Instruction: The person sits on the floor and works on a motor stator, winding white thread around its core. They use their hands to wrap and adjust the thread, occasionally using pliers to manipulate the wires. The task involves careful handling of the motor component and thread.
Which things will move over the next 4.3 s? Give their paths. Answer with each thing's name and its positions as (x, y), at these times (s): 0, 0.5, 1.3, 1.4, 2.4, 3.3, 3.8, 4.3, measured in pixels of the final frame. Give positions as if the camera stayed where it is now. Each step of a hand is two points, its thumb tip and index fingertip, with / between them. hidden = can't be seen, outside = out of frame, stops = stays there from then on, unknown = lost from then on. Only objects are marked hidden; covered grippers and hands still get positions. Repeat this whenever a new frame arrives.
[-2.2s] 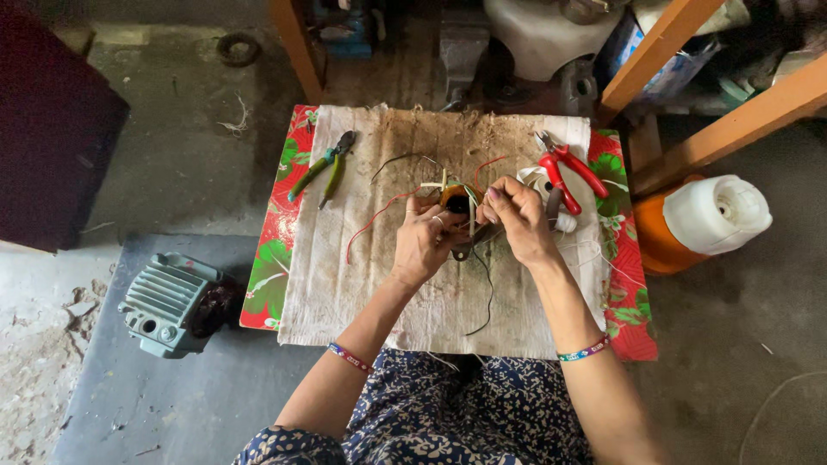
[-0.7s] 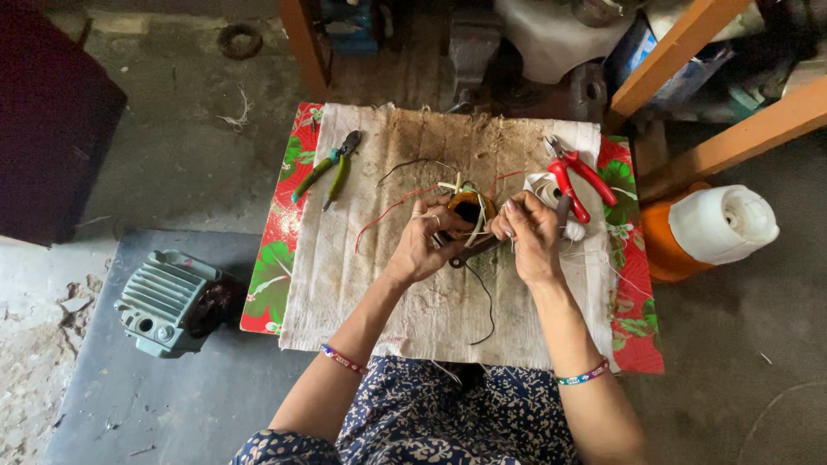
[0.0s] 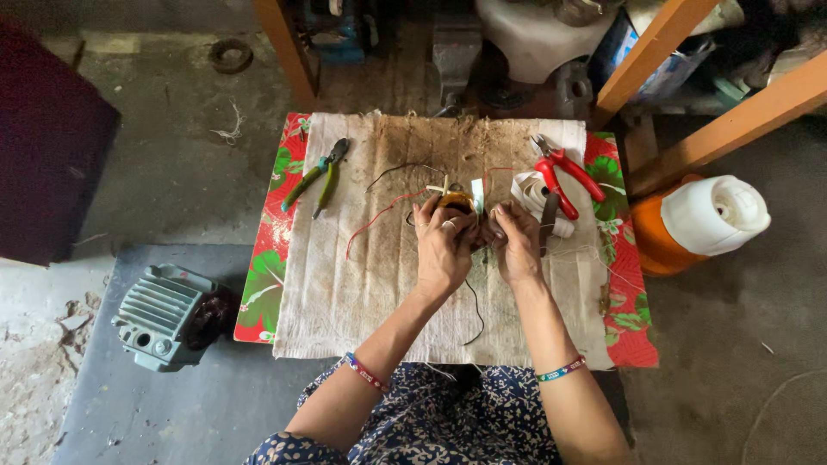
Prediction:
left hand: (470, 231)/(475, 217) (459, 228)/(458, 202) (476, 194)/(473, 190) (477, 194)/(475, 189) (466, 190)/(460, 192) (463, 205)/(471, 182) (475, 252)/(470, 221) (474, 241)/(479, 223)
right hand: (497, 208)/(499, 212) (489, 206)/(487, 211) (487, 208)/(487, 216) (486, 209)/(487, 217) (485, 209)/(490, 215) (482, 214)/(484, 211) (477, 209)/(483, 216) (481, 209)/(477, 210)

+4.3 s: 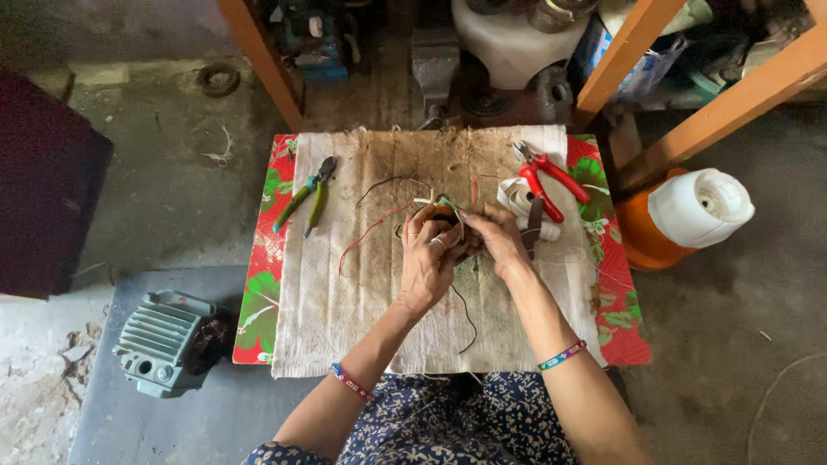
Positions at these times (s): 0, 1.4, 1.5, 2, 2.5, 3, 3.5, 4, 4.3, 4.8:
left hand: (460, 248)/(462, 230) (448, 253)/(463, 232) (444, 254)/(464, 230) (455, 247)/(462, 234) (457, 251)/(460, 230) (432, 255)/(443, 242) (449, 282)/(446, 262) (464, 256)/(453, 208) (449, 253)/(451, 235) (449, 252)/(451, 243)

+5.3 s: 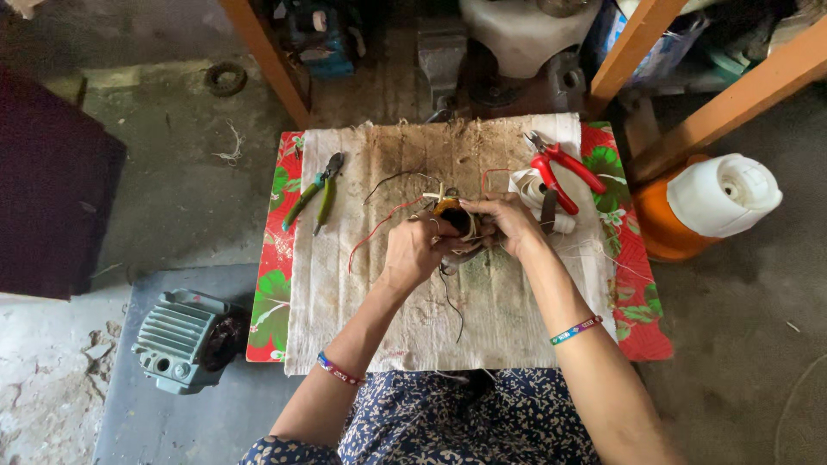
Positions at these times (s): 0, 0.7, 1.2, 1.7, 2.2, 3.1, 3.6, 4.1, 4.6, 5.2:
white thread: (600, 253) (600, 253) (600, 253) (600, 253) (572, 256) (572, 248) (551, 252) (582, 254) (569, 254) (577, 258)
right hand: (464, 204)/(480, 210) (464, 206)/(474, 216) (463, 208)/(472, 215) (481, 204)/(486, 212) (480, 260)/(486, 263) (476, 229)/(488, 228) (476, 285)/(489, 289) (494, 237)/(506, 242) (479, 266)/(493, 273) (490, 249)/(503, 258)

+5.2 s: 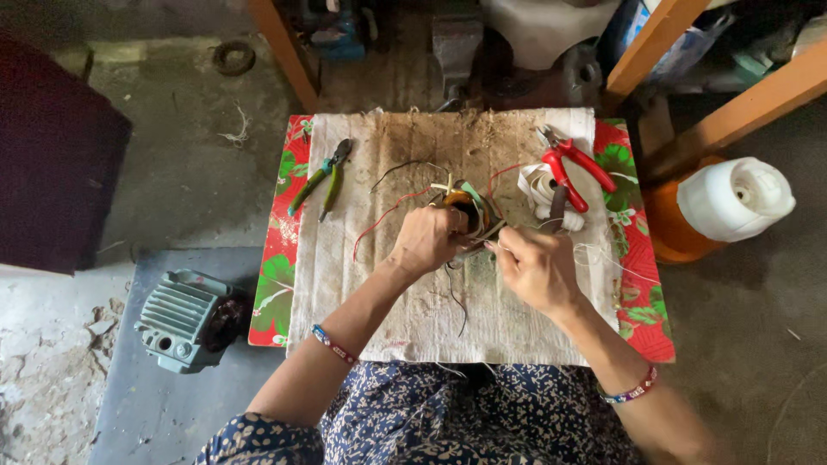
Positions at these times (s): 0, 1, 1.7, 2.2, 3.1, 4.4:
pale green insulation strip: (470, 190) (470, 190) (453, 185) (436, 183) hidden hidden
right hand: (499, 241)/(511, 251) (494, 192)/(496, 176) (477, 191)/(469, 181) (476, 191)/(468, 188) (472, 198)/(466, 192) (493, 224)/(491, 213)

